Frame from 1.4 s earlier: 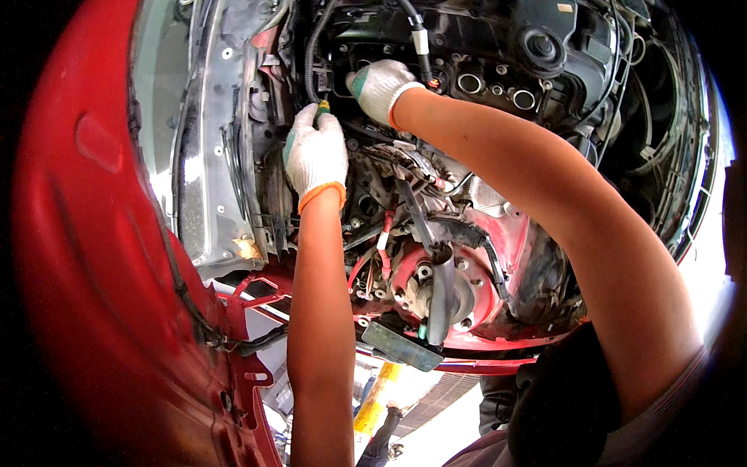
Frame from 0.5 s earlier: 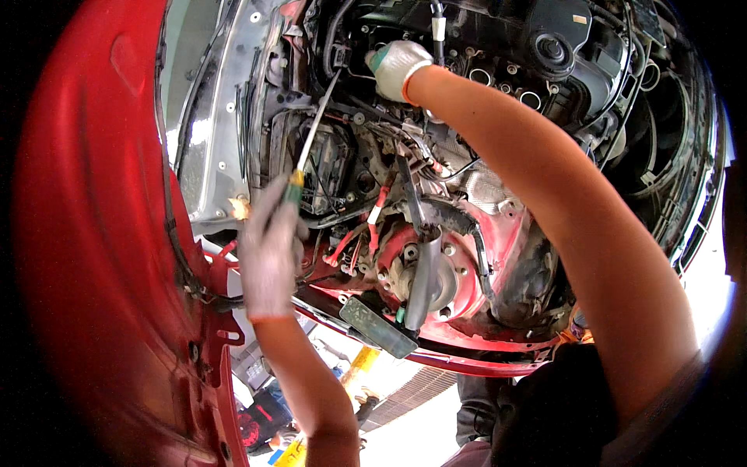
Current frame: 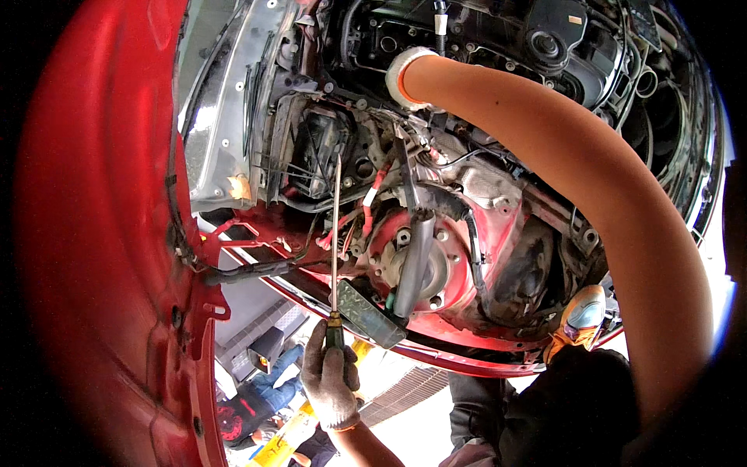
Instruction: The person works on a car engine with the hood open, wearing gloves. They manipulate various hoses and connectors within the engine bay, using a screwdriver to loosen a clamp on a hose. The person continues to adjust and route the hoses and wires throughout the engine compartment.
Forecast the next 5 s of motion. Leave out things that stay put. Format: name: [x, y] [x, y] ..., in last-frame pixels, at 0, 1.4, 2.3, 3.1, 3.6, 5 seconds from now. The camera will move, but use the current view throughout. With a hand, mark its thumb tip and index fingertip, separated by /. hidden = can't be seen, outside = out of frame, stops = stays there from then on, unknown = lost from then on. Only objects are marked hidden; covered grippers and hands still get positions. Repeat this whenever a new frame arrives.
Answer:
long screwdriver with green and yellow handle: [335, 286] [356, 375] [439, 384] [452, 385] [430, 385] [449, 366]
left hand: [332, 350]/[323, 325] [410, 398]/[383, 390] [465, 424]/[450, 414] [485, 422]/[477, 412] [465, 404]/[458, 397] [331, 154]/[332, 135]
right hand: [420, 103]/[415, 94] [423, 105]/[412, 96] [428, 100]/[416, 90] [439, 100]/[422, 88] [444, 99]/[427, 89] [414, 104]/[411, 99]

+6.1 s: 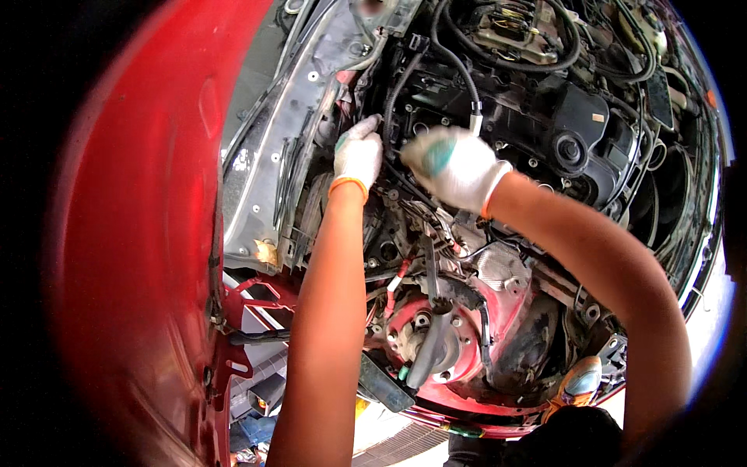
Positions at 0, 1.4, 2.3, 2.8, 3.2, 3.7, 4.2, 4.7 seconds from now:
left hand: [373, 134]/[376, 120] [376, 133]/[377, 116] [381, 134]/[378, 118] [383, 136]/[376, 117] [382, 136]/[377, 119] [391, 133]/[381, 116] stops
right hand: [419, 168]/[418, 164] [360, 41]/[359, 31] [349, 36]/[358, 24] [417, 47]/[410, 45] [397, 62]/[411, 52] [397, 66]/[402, 58] [401, 55]/[401, 55] [400, 63]/[400, 61]

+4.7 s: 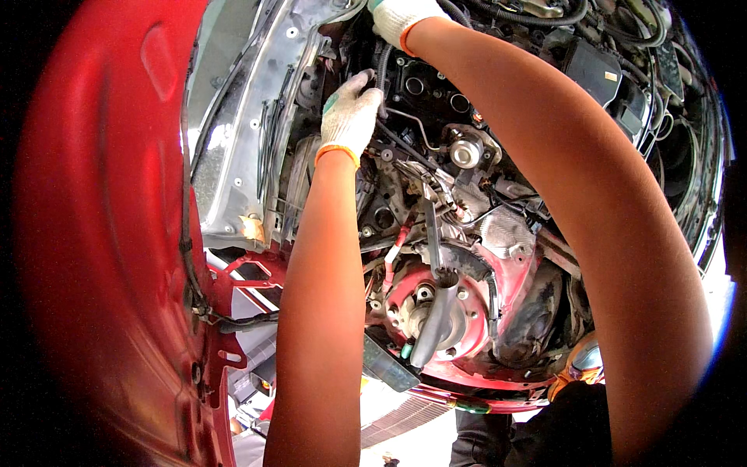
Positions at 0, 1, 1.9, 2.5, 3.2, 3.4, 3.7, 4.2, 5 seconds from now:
left hand: [381, 91]/[365, 75] [362, 98]/[349, 82] [380, 54]/[384, 31] [379, 57]/[372, 31] [385, 48]/[373, 25] [378, 52]/[366, 30] stops
right hand: [388, 17]/[387, 16] [380, 24]/[382, 24] [409, 12]/[412, 4] [390, 13]/[392, 12] [393, 16]/[392, 13] [387, 15]/[391, 12] [388, 13]/[386, 11] [403, 24]/[392, 20] [402, 23]/[388, 15]

